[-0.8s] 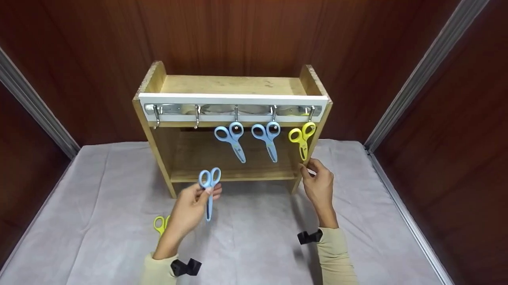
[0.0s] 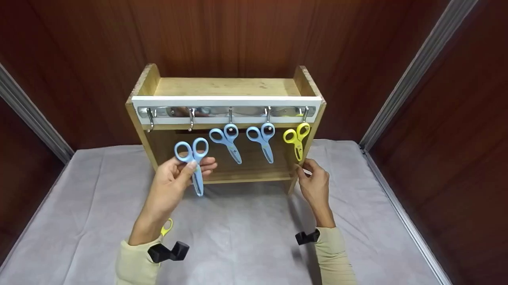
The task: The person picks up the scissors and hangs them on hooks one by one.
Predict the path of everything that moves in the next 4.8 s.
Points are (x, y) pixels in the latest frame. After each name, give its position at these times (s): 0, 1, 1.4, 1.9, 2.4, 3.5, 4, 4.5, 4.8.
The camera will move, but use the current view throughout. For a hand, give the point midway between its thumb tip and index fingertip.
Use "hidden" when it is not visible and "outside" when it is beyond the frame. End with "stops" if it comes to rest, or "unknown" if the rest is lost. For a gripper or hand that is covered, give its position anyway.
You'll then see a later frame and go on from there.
light blue scissors: (194, 162) (191, 147) (189, 148) (192, 143) stops
left hand: (206, 156) (199, 140) (197, 142) (194, 152) (179, 185) (159, 223) (158, 224) stops

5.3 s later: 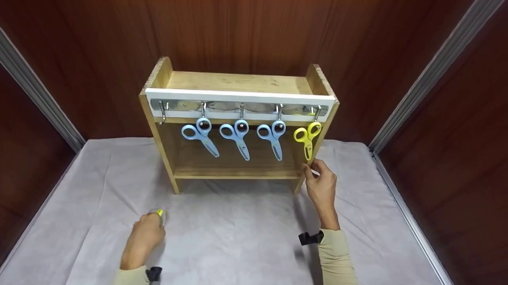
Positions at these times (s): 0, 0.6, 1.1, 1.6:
yellow scissors: (160, 217) (163, 209) (169, 188) (171, 163)
left hand: (163, 223) (174, 199) (185, 181) (182, 158)

